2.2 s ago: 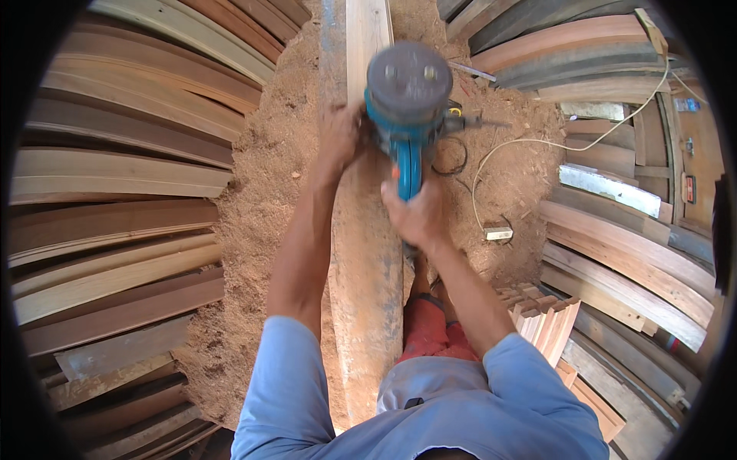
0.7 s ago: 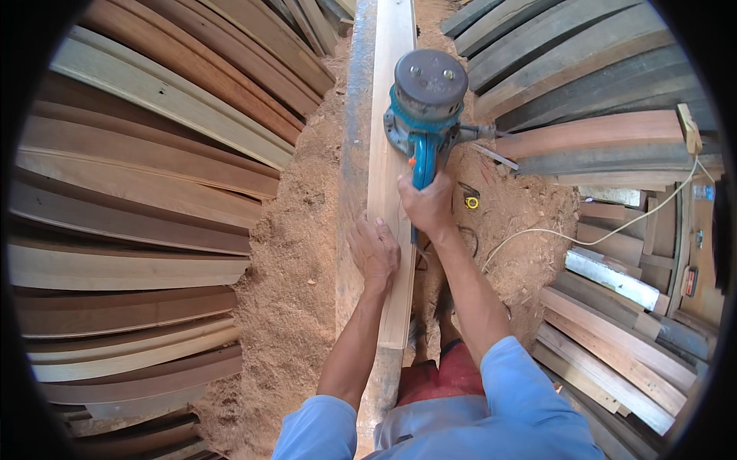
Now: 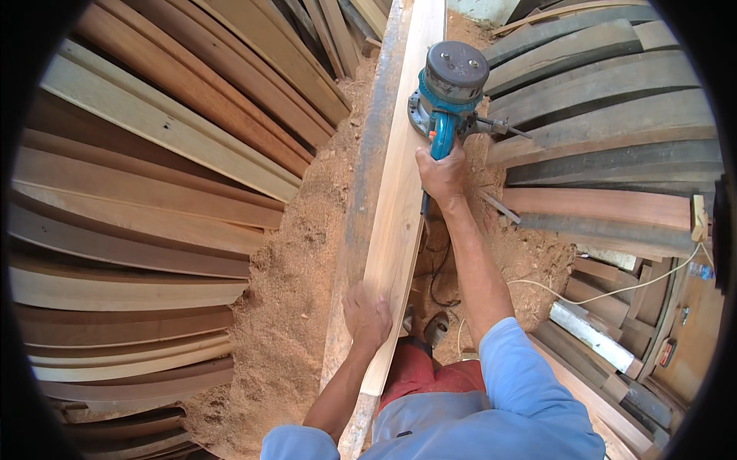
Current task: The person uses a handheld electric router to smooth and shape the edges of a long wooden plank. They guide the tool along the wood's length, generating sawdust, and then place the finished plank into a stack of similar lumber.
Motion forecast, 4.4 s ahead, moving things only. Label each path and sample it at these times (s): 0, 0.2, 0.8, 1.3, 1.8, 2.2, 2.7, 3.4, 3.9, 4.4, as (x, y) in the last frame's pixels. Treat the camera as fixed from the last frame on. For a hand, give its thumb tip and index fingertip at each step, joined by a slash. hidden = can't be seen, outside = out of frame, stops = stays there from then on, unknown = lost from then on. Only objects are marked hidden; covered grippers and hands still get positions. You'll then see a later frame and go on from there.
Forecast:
teal electric router: (451, 92) (455, 71) (453, 13) outside outside (494, 43) (471, 153) (472, 159) stops
long pale yellow wooden plank: (402, 184) (402, 184) (402, 184) (402, 184) (402, 184) (402, 184) (402, 184) (402, 184) (402, 184) (403, 203)
left hand: (382, 299)/(360, 283) (383, 302)/(363, 288) (413, 123)/(393, 126) (414, 132)/(391, 126) (413, 133)/(391, 129) (408, 136)/(384, 134) (428, 139)/(380, 112) (409, 122)/(369, 116) (437, 143)/(408, 117) (406, 323)/(358, 305)
right hand: (423, 149)/(432, 133) (428, 126)/(438, 112) (435, 53)/(442, 43) (437, 14)/(443, 8) outside (492, 45)/(492, 47) (472, 146)/(469, 148) (478, 194)/(478, 195) (502, 210)/(503, 208) (439, 205)/(434, 208)

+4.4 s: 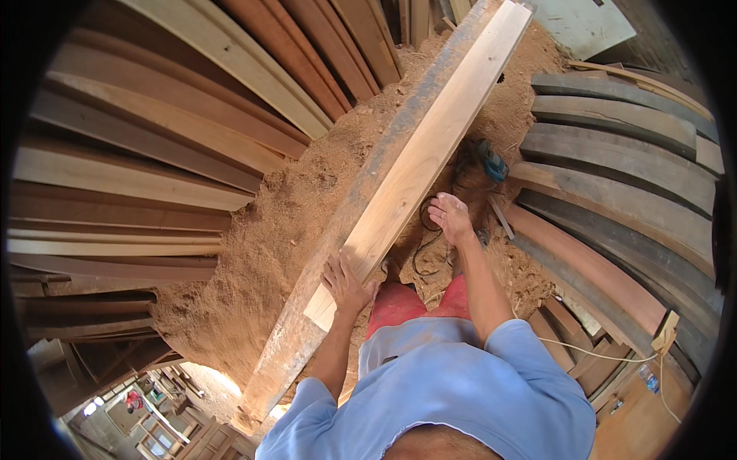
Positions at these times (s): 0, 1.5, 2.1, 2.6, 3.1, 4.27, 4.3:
long pale yellow wooden plank: (415, 178) (404, 192) (409, 193) (410, 161) (415, 142) (379, 181) (375, 191)
left hand: (374, 280)/(341, 249) (355, 257)/(347, 222) (360, 253)/(345, 223) (361, 258)/(340, 234) (355, 263)/(335, 244) (321, 305)/(311, 280) (317, 309)/(308, 286)
right hand: (441, 194)/(437, 194) (419, 118)/(452, 126) (425, 113)/(459, 119) (408, 130)/(440, 132) (399, 144)/(435, 143) (381, 163)/(414, 164) (376, 172)/(409, 172)

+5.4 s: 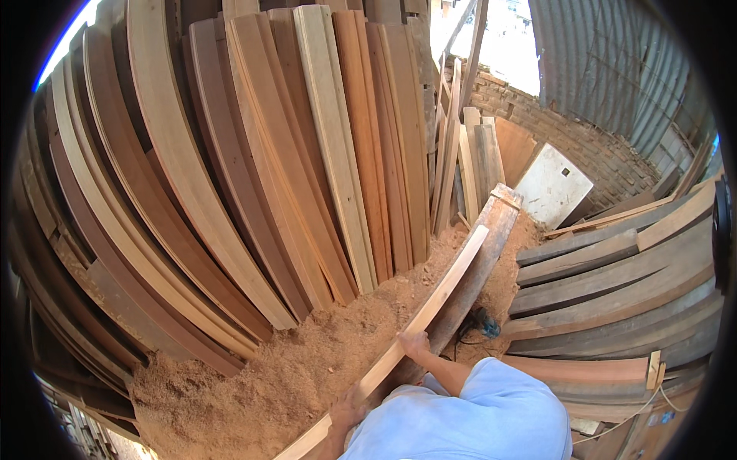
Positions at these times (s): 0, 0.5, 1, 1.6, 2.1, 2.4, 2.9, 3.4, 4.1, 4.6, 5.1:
long pale yellow wooden plank: (397, 347) (405, 347) (404, 352) (395, 364) (191, 386) (215, 216) (294, 130) (293, 128) (318, 149) (319, 149) (227, 162)
left hand: (365, 408)/(353, 384) (377, 402)/(377, 397) (314, 424)/(316, 425) (323, 441)/(318, 439) (133, 426)/(116, 407) (225, 204)/(192, 199) (306, 151)/(279, 140) (297, 173)/(274, 133) (357, 362)/(347, 361) (315, 272)/(273, 262) (267, 265)/(228, 254)
right hand: (398, 334)/(421, 335) (448, 299)/(453, 305) (441, 278)/(472, 277) (457, 278)/(457, 281) (370, 315)/(377, 319) (385, 316)/(384, 322) (397, 277)/(395, 279) (371, 248)/(372, 226) (331, 146)/(315, 136) (332, 189)/(305, 177) (239, 189)/(229, 186)

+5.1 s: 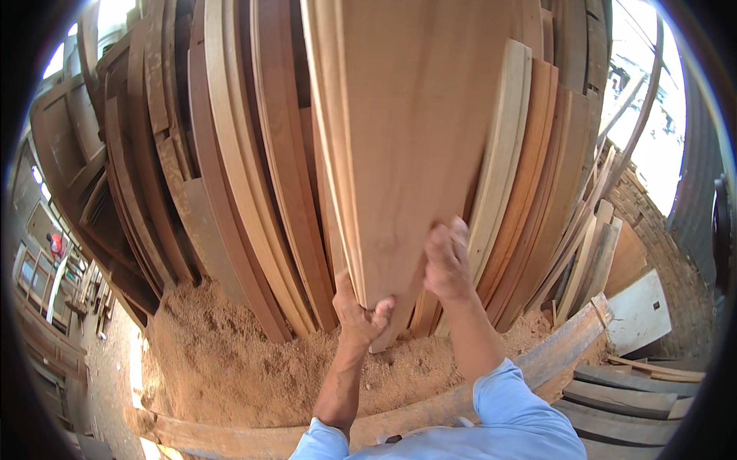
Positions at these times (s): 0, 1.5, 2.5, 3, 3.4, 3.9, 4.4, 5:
long pale yellow wooden plank: (403, 172) (392, 224) stops
left hand: (397, 296)/(357, 259) (351, 382)/(358, 386) (364, 406)/(355, 381) (413, 428)/(409, 425) (432, 445)/(434, 442) outside outside/(377, 458) outside
right hand: (429, 229)/(403, 206) (371, 400)/(346, 384) (417, 416)/(353, 393) (469, 433)/(411, 416) (486, 448)/(431, 433) outside/(464, 451) outside/(368, 456) outside

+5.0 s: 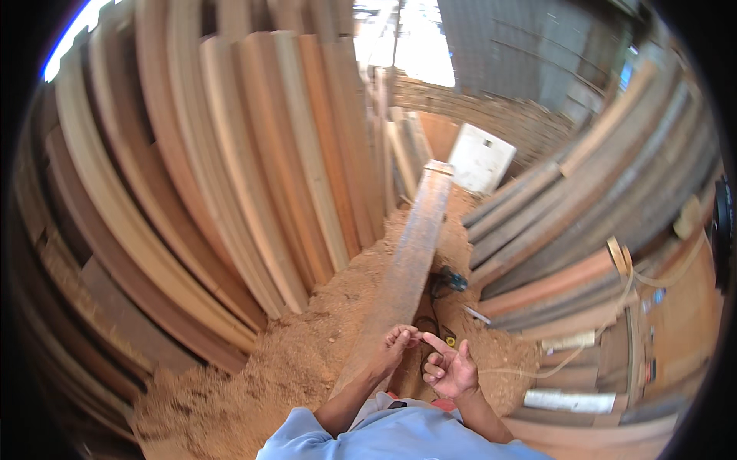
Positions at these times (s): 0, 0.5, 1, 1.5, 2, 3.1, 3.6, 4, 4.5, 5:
long pinkish wooden plank: hidden outside outside outside outside (584, 436) (526, 388) (501, 408) (501, 425) (539, 449)
left hand: (411, 337)/(413, 331) (494, 364)/(493, 368) (534, 403)/(534, 400) (541, 437)/(537, 431) (526, 438)/(524, 431) (621, 421)/(616, 427) (597, 401)/(600, 388) (595, 426)/(590, 413) (563, 456)/(564, 437) (579, 459)/(576, 440)
right hand: (470, 340)/(427, 335) (509, 375)/(490, 357) (571, 438)/(568, 431) unknown

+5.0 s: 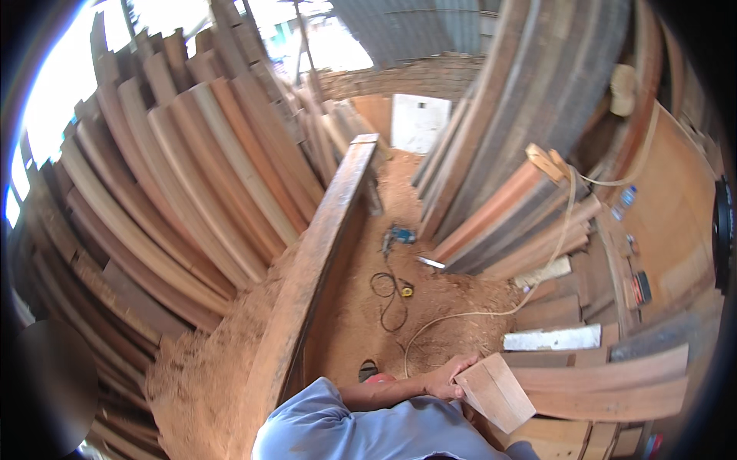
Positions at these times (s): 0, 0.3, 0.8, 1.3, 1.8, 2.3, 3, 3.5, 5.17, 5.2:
long pinkish wooden plank: (493, 397) (478, 371) (295, 271) (247, 349) (315, 338) (322, 300) (304, 263) (306, 263) (336, 211) (335, 212)
left hand: (460, 398)/(479, 375) (428, 372)/(460, 347) (247, 263)/(283, 249) (203, 377)/(213, 363) (265, 445)/(277, 434) (309, 438)/(318, 426) (306, 319)/(290, 331) (303, 354)/(279, 338) (325, 297)/(299, 282) (324, 298)/(298, 283)
right hand: (472, 409)/(481, 402) (467, 390)/(476, 381) (384, 345)/(386, 332) (332, 336)/(332, 332) (313, 353)/(318, 343) (310, 328)/(313, 321) (306, 279)/(304, 272) (303, 284)/(309, 276) (407, 290)/(413, 298) (403, 287)/(409, 297)

